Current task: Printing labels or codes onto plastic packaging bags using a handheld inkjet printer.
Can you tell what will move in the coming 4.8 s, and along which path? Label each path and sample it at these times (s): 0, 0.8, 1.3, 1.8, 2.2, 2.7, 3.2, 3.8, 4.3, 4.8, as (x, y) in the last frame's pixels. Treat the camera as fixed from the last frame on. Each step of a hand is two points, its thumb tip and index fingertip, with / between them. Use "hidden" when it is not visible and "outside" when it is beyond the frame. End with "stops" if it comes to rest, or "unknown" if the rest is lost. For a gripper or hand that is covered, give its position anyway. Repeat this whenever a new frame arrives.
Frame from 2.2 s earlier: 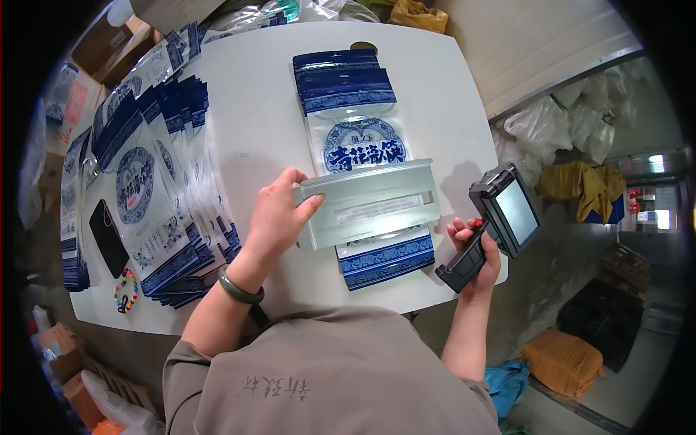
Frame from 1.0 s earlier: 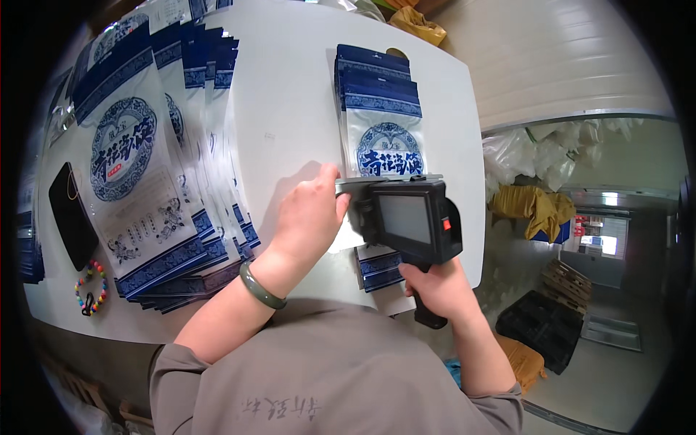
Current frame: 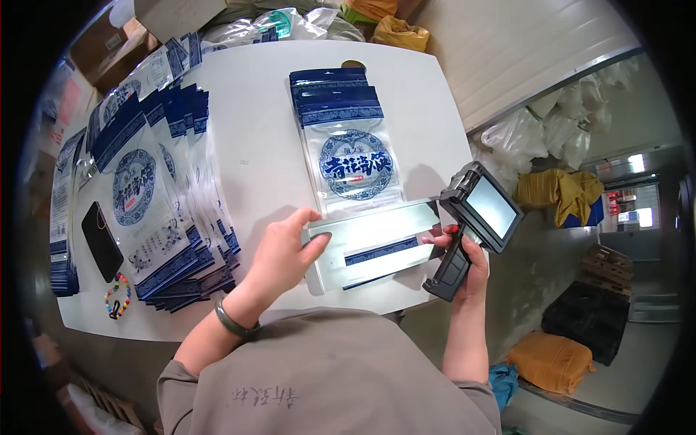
black handheld inkjet printer: (474, 221) (476, 232) (481, 231) (475, 230) (473, 230) (471, 229) (474, 229) (472, 223) (418, 180) (378, 178)
slotted metal guide plate: (373, 245) (386, 258) (397, 256) (400, 271) (391, 272) (385, 270) (380, 235) (352, 165) (343, 167) (324, 175)
blue and white plastic packaging bag: (358, 183) (351, 173) (266, 146) (140, 208) stops
blue and white plastic packaging bag: hidden hidden (368, 180) (368, 180) (354, 163) (352, 148) (350, 132) stops
left hand: (324, 238)/(317, 225) (321, 149)/(309, 154) (205, 138)/(207, 152) (200, 194)/(187, 162) (347, 229)/(341, 178) (345, 204)/(339, 154) (338, 234)/(333, 215) (313, 158)/(301, 144) (317, 159)/(310, 143) (320, 159)/(314, 145)
right hand: (465, 239)/(447, 230) (466, 246)/(454, 236) (473, 245)/(460, 234) (473, 247)/(461, 235) (471, 246)/(459, 235) (469, 247)/(455, 235) (466, 237)/(453, 225) (453, 234)/(443, 226) (402, 215)/(401, 204) (372, 214)/(377, 208)

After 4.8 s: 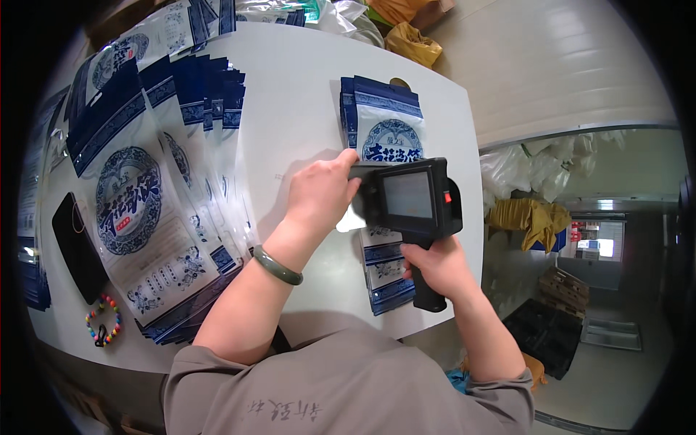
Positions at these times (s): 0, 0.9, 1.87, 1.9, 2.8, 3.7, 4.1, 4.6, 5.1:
black handheld inkjet printer: (413, 213) (483, 229) (484, 235) (488, 232) (482, 239) (505, 239) (511, 242) (492, 224) (501, 257)
slotted metal guide plate: (357, 198) (408, 228) (417, 232) (415, 226) (403, 250) (493, 325) (493, 322) (491, 302) (426, 273)
blue and white plastic packaging bag: (391, 150) (391, 150) (386, 156) (383, 157) (149, 209) stops
left hand: (354, 180)/(350, 164) (376, 204)/(368, 193) (347, 130)/(344, 129) (350, 132)/(348, 129) (164, 182)/(151, 162) (410, 301)/(410, 293) (442, 317)/(442, 308) (508, 342)/(485, 285) (407, 272)/(417, 247)
right hand: (404, 248)/(406, 241) (469, 239)/(459, 228) (475, 243)/(467, 236) (477, 244)/(468, 235) (476, 251)/(467, 239) (493, 273)/(494, 263) (494, 268)/(497, 260) (480, 256)/(470, 246) (489, 261)/(485, 247)

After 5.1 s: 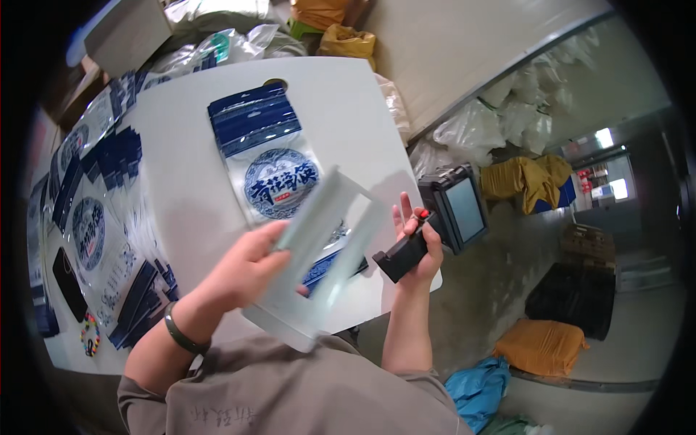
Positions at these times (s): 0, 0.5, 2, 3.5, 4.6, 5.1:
black handheld inkjet printer: (446, 217) (499, 261) (453, 242) (414, 242) (423, 236) (415, 236)
slotted metal guide plate: (313, 257) (288, 232) (281, 233) (281, 233) (281, 233) (270, 215)
left hand: (289, 258)/(306, 230) (260, 229)/(262, 209) (377, 287)/(378, 290) (371, 272)/(383, 251) (262, 256)/(243, 208) (226, 226)/(224, 220)
right hand: (429, 227)/(420, 212) (476, 323)/(477, 314) (464, 292)/(468, 270) (436, 297)/(429, 290) (410, 281)/(400, 265) (407, 257)/(394, 244)

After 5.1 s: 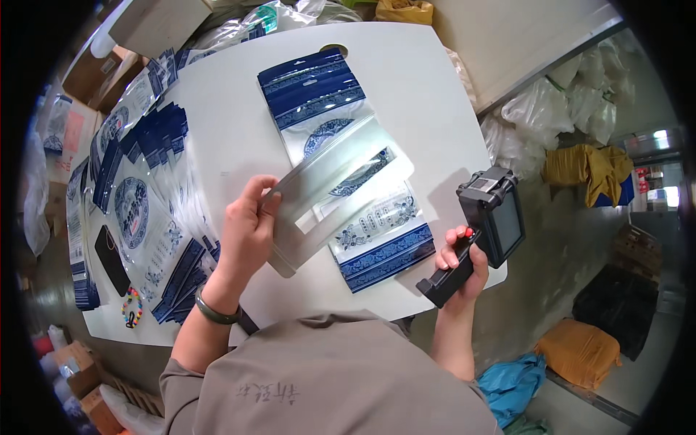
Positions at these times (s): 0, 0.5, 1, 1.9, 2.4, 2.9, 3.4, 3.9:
black handheld inkjet printer: (485, 226) (478, 222) (480, 223) (491, 233) (493, 239) (494, 236) (494, 236) (494, 218)
slotted metal guide plate: (332, 192) (364, 210) (359, 155) (382, 260) (399, 286) (397, 282) (403, 277) (376, 252)
blue and white plastic packaging bag: (348, 174) (348, 174) (348, 174) (348, 174) (349, 165) (341, 142) (333, 130) (329, 124)
left hand: (283, 203)/(281, 197) (313, 200)/(302, 196) (338, 165)/(309, 150) (330, 250)/(317, 244) (338, 195)/(344, 157) (325, 164)/(325, 128) (345, 178)/(346, 130) (321, 251)/(322, 231)
right hand: (475, 247)/(462, 233) (470, 244)/(457, 230) (471, 245)/(458, 230) (471, 263)/(461, 237) (482, 261)/(476, 241) (481, 262)/(474, 241) (482, 259)/(475, 237) (473, 242)/(461, 225)

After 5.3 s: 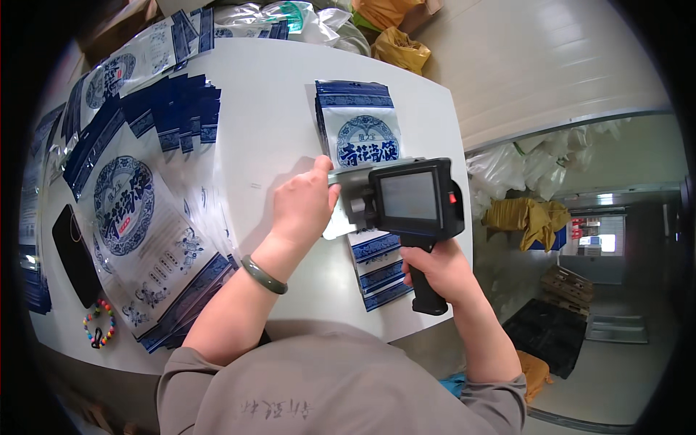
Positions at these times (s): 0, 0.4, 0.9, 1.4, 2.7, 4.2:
black handheld inkjet printer: (413, 212) (423, 206) (484, 234) (468, 251) (472, 257) (470, 271)
slotted metal guide plate: (348, 202) (359, 201) (387, 218) (382, 269) (395, 306) (382, 244)
blue and white plastic packaging bag: (368, 158) (368, 158) (368, 158) (361, 160) (146, 237) (146, 237)
left hand: (335, 188)/(325, 173) (337, 186)/(326, 171) (344, 195)/(340, 184) (334, 152)/(311, 151) (358, 291)/(374, 258) (345, 241)/(332, 227)
right hand: (403, 252)/(404, 246) (409, 238)/(412, 239) (467, 246)/(457, 234) (457, 269)/(443, 254) (466, 282)/(452, 264) (456, 298)/(445, 276)

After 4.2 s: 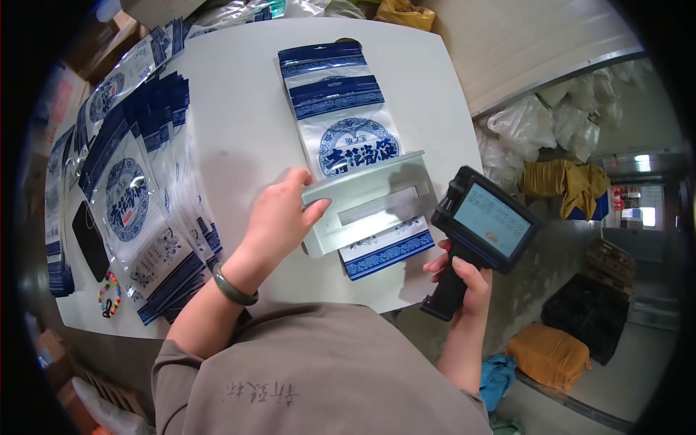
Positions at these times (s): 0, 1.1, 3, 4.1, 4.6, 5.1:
black handheld inkjet printer: (478, 231) (434, 211) (483, 223) (482, 226) (480, 225) (472, 224)
slotted metal guide plate: (368, 202) (354, 208) (391, 250) (378, 259) (377, 259) (371, 257)
left hand: (324, 202)/(310, 189) (323, 197)/(313, 187) (149, 220)/(118, 202) unknown
right hand: (460, 264)/(450, 238) (427, 247)/(430, 242) (471, 240)/(458, 225) (468, 246)/(451, 229) (466, 247)/(448, 229) (457, 244)/(440, 228)

